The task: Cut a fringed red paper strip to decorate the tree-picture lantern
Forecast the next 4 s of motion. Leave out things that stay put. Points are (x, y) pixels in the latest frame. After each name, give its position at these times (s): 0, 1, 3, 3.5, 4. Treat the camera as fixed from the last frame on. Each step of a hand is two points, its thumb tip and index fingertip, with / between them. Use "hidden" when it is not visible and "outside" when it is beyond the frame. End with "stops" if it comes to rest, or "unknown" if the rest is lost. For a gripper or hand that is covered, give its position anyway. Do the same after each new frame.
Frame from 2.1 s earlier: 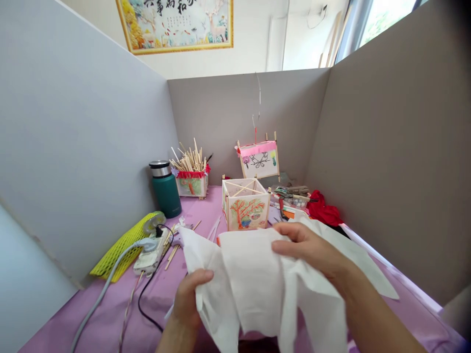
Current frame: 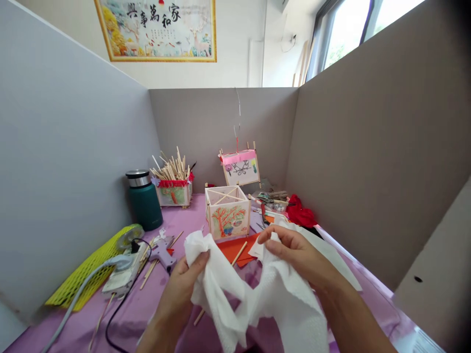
bunch of white tissue sheets: (235, 292) (230, 285) (231, 295) (233, 311) (224, 295)
left hand: (213, 252)/(215, 253) (241, 267)/(239, 257) (232, 292)/(232, 259) (238, 278)/(237, 262) (212, 287)/(216, 268)
right hand: (259, 242)/(257, 246) (293, 223)/(291, 223) (282, 228)/(281, 229) (240, 259)/(232, 260) (281, 239)/(279, 223)

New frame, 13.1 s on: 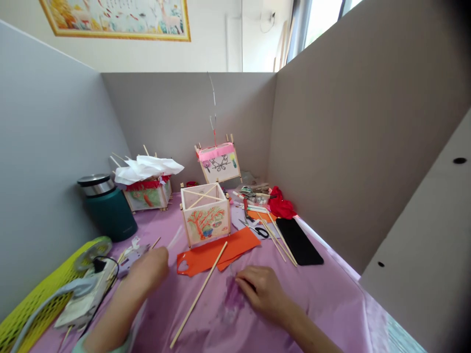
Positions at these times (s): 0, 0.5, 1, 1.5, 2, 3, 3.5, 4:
thin white paper strips: (174, 240) (181, 243) (195, 249) (280, 241) (322, 244) (315, 239) (329, 261) (329, 261)
wooden stick: (201, 291) (201, 291) (201, 291) (201, 291) (201, 291) (201, 291) (214, 265) (186, 265)
right hand: (240, 279)/(237, 284) (240, 277)/(238, 283) (222, 302)/(216, 273) (301, 259)/(289, 251) (345, 266)/(335, 252) (333, 259)/(323, 252) (243, 255)/(237, 252) (241, 256)/(230, 249)

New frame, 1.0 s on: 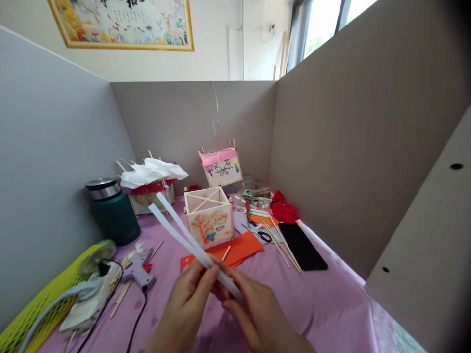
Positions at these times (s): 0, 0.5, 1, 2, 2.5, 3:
thin white paper strips: (200, 253) (283, 245) (326, 249) (319, 244) (333, 267) (333, 267)
wooden stick: (225, 255) (225, 255) (225, 255) (225, 255) (217, 269) (188, 270)
red paper strip: (224, 252) (224, 252) (224, 252) (224, 252) (224, 252) (212, 257)
left hand: (216, 266)/(223, 269) (255, 238)/(257, 238) (289, 254)/(292, 256) (241, 271)/(245, 272) (209, 285)/(209, 288) (179, 291)/(181, 294)
right hand: (227, 307)/(220, 278) (305, 264)/(293, 256) (351, 272)/(339, 257) (338, 264)/(327, 257) (246, 260)/(240, 257) (244, 261)/(234, 254)

